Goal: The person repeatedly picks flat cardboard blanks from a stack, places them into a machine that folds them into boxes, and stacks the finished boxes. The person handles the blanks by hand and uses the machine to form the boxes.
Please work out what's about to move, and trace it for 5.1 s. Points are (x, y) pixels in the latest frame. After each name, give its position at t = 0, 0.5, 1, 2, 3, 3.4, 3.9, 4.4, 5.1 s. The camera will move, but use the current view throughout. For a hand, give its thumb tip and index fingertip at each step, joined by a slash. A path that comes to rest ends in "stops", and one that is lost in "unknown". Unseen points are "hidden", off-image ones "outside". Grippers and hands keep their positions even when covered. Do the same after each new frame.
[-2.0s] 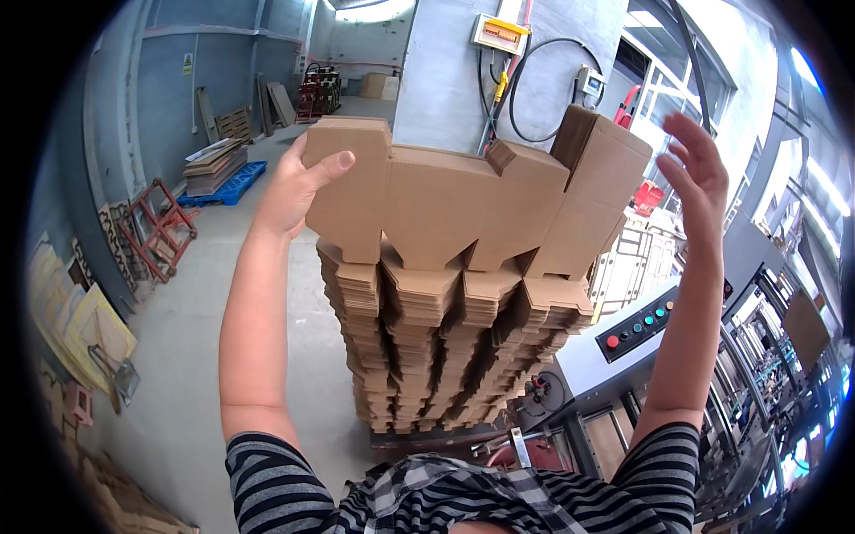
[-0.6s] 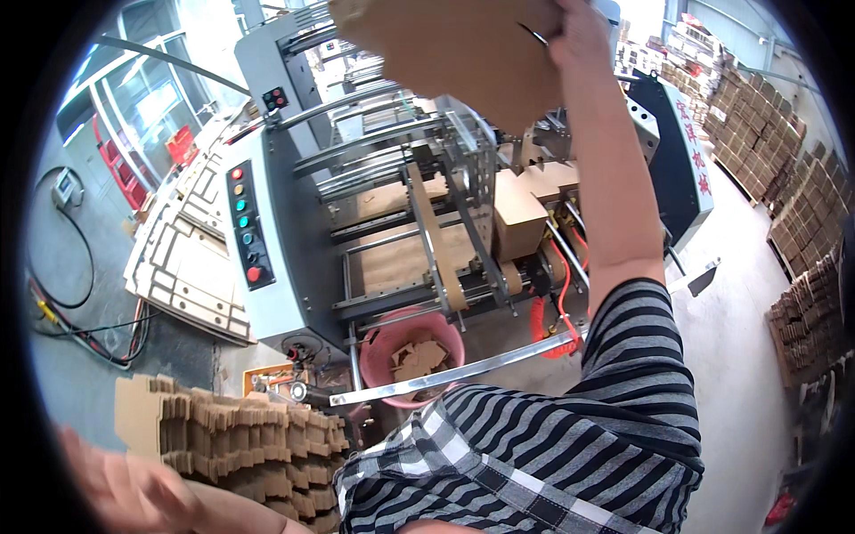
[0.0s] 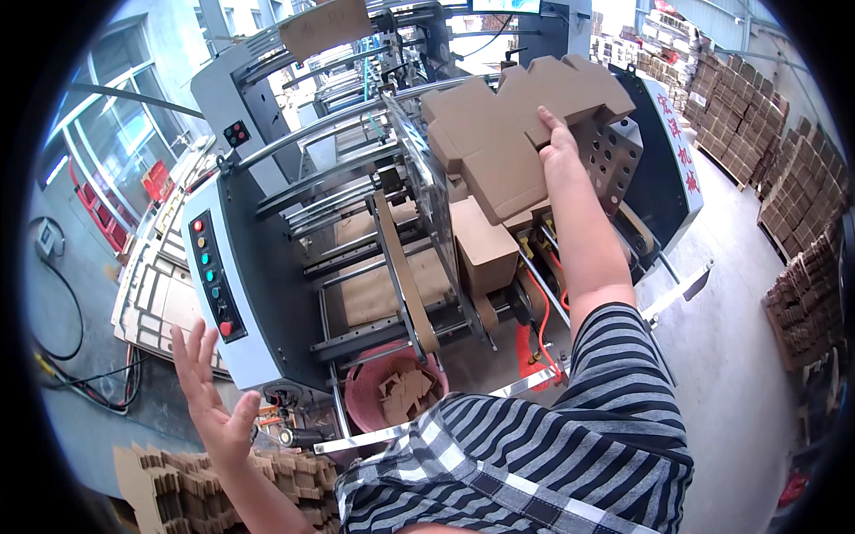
bundle of flat brown cardboard blanks: (518, 131) (516, 157) (519, 202) (506, 214) stops
left hand: (255, 394)/(178, 325) (277, 400)/(219, 344) (302, 394)/(255, 343) (332, 397)/(303, 358) unknown
right hand: (535, 106)/(542, 109) (529, 137)/(537, 142) (522, 188)/(527, 191) (544, 181)/(550, 192) (545, 181)/(559, 197) (526, 253)/(530, 261) (500, 267)/(513, 272) (507, 243)/(510, 251) (591, 218)/(590, 217)

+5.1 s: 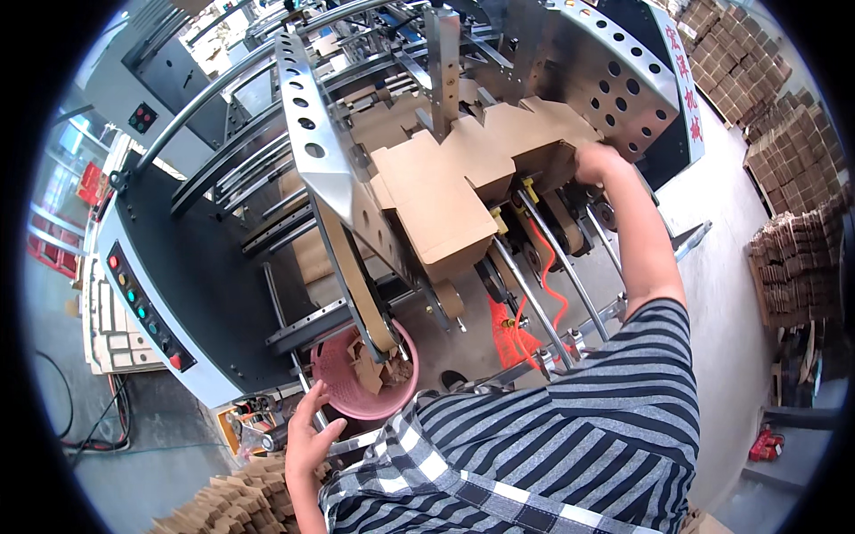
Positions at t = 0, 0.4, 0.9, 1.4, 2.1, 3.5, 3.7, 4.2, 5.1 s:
left hand: (343, 426)/(320, 383) (352, 422)/(333, 379) (359, 423)/(341, 380) (366, 421)/(346, 381) (375, 415)/(356, 377) (376, 420)/(360, 383) (379, 421)/(361, 383) (380, 417)/(363, 382) (389, 417)/(372, 381)
right hand: (583, 173)/(581, 169) (580, 161)/(582, 162) (546, 157)/(548, 158) (555, 146)/(561, 149) (580, 137)/(582, 147) (513, 188)/(516, 176) (512, 188)/(517, 178) (542, 164)/(542, 166) (584, 154)/(586, 156)

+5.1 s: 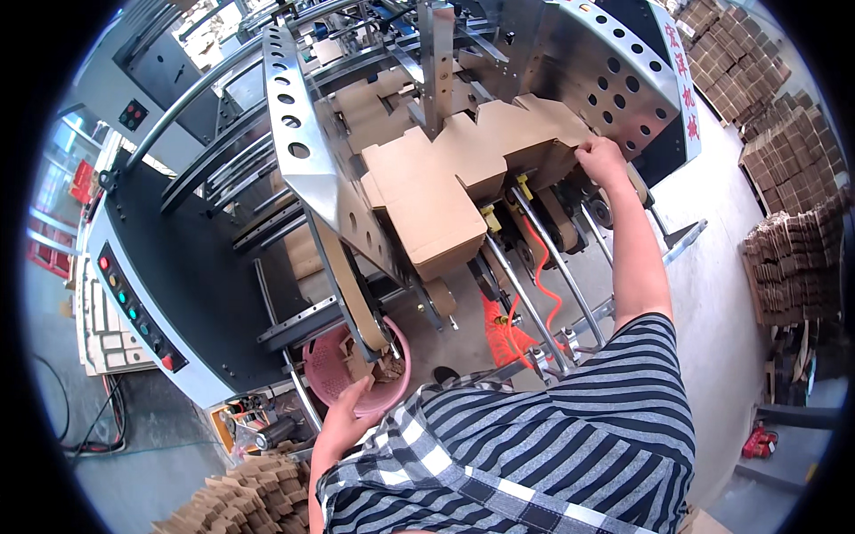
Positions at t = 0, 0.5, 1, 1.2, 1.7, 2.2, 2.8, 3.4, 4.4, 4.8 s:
left hand: (381, 416)/(364, 379) (376, 418)/(360, 383) (374, 419)/(359, 383) (376, 418)/(361, 383) (375, 419)/(358, 384) (376, 422)/(359, 390) (369, 443)/(343, 410) outside unknown
right hand: (582, 152)/(583, 154) (572, 173)/(574, 171) (563, 171)/(565, 170) (564, 174)/(565, 174) (558, 182)/(561, 181) (570, 174)/(574, 171) (461, 183)/(454, 158) (171, 533)/(164, 511) (141, 522)/(148, 500) (140, 529)/(142, 510)

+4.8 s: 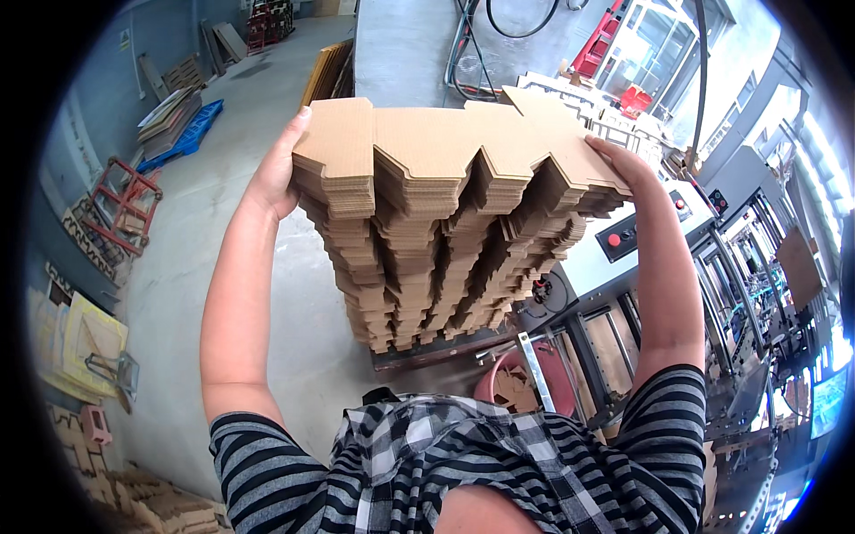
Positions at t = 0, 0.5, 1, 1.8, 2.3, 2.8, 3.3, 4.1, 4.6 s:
bundle of flat brown cardboard blanks: (448, 154) (457, 134) (469, 102) (477, 128) (470, 124) (475, 126) (480, 125) (482, 119) (807, 252)
left hand: (303, 104)/(328, 117) (297, 105)/(317, 107) (313, 87)/(289, 45) (335, 106)/(318, 70) (343, 108)/(332, 80) (344, 103)/(333, 80) (345, 103)/(333, 78) (357, 109)/(320, 47) (682, 153)/(697, 44)
right hand: (587, 135)/(581, 152) (616, 121)/(602, 124) (628, 138)/(617, 122) (619, 161)/(604, 137) (607, 154)/(599, 132) (603, 160)/(599, 139) (663, 91)/(694, 48) (550, 140)/(536, 73) (798, 286)/(824, 272)

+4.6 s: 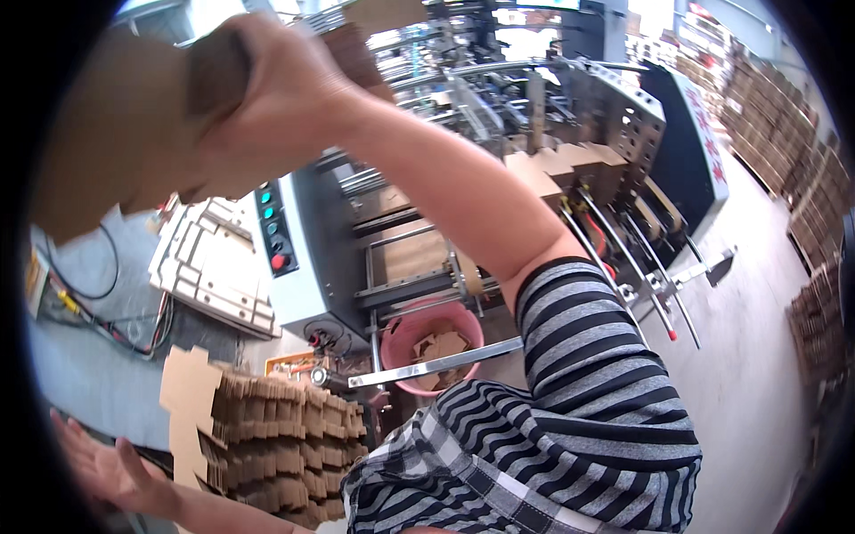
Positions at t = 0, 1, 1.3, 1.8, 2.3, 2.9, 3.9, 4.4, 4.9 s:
bundle of flat brown cardboard blanks: (187, 113) (567, 112) (563, 122) (554, 152) (551, 158) stops
right hand: (202, 152)/(219, 61) (584, 96)/(583, 98) (577, 106)/(578, 108) (565, 144)/(566, 150) (568, 149)/(563, 164) (563, 134)/(569, 153) (621, 130)/(628, 157) (618, 133)/(626, 161) (595, 176)/(601, 188)

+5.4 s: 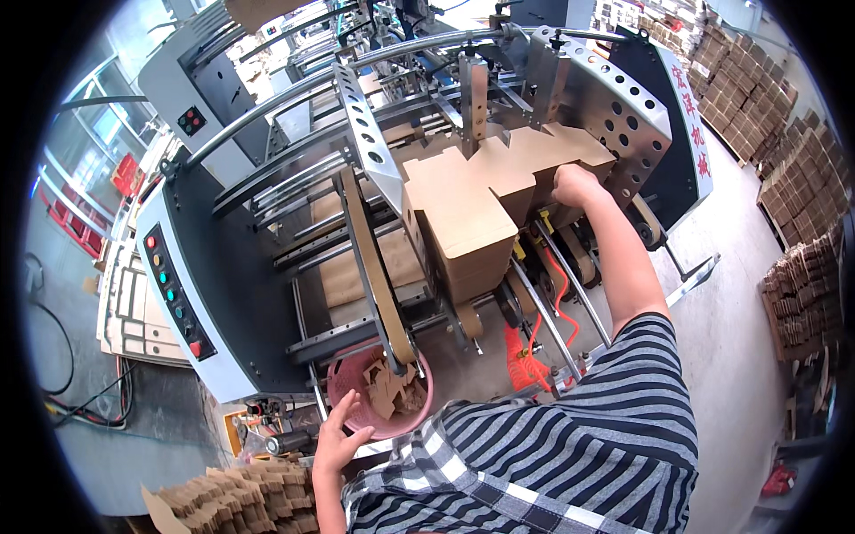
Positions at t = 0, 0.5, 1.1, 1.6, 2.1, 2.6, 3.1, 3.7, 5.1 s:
left hand: (372, 433)/(353, 392) (369, 431)/(352, 389) (374, 438)/(357, 401) (379, 439)/(361, 400) (380, 443)/(362, 407) (379, 443)/(362, 409) (384, 440)/(368, 405) (391, 438)/(376, 406) (393, 447)/(371, 415)
right hand: (557, 190)/(558, 188) (552, 222)/(553, 216) (519, 245)/(527, 232) (518, 235)/(520, 234) (505, 283)/(506, 283) (490, 294)/(498, 294) (487, 276)/(501, 279) (588, 203)/(588, 200) (436, 322)/(419, 304)

